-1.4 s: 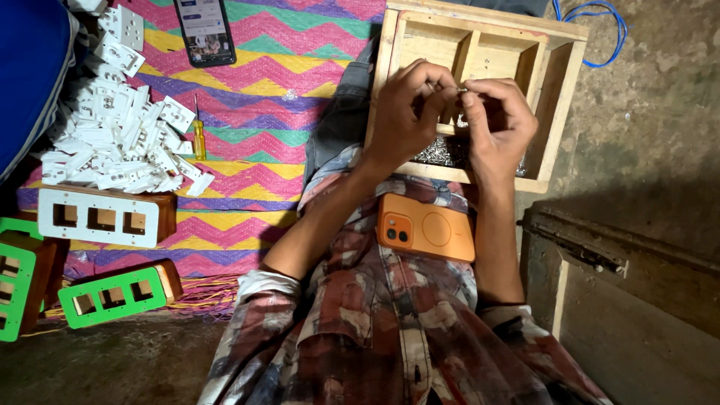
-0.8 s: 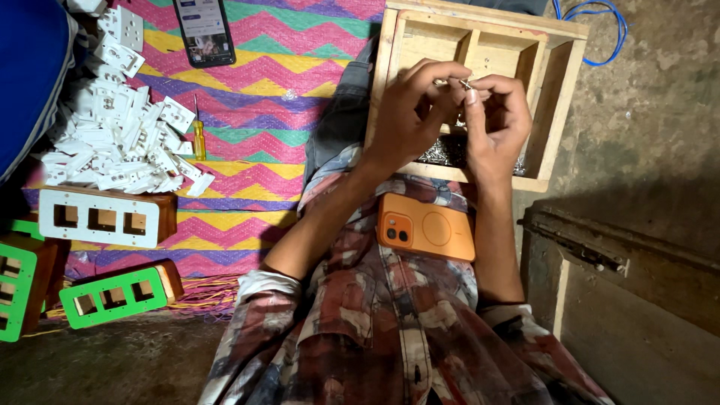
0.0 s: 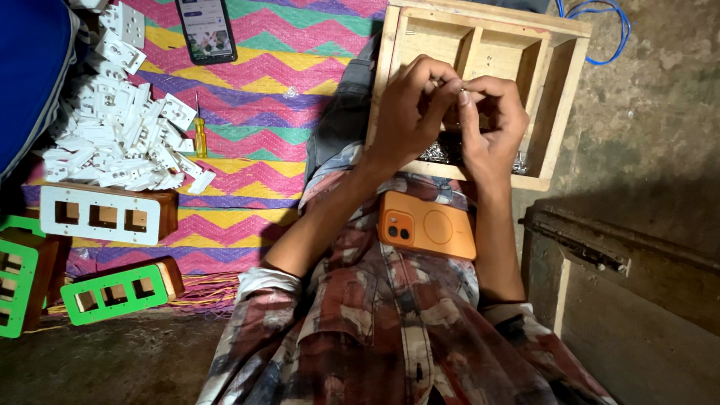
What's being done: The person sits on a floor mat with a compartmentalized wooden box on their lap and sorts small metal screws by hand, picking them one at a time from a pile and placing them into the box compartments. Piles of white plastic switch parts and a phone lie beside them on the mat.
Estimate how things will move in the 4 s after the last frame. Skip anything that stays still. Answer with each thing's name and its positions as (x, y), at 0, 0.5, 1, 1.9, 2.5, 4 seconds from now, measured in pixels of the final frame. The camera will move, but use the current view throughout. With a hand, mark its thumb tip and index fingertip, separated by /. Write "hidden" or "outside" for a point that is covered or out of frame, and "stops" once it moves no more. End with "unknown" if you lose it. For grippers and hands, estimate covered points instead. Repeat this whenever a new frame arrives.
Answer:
left hand: (458, 84)/(450, 83) (454, 75)/(443, 87) (454, 83)/(440, 93) (455, 91)/(446, 85) (457, 92)/(447, 98) (459, 91)/(450, 97)

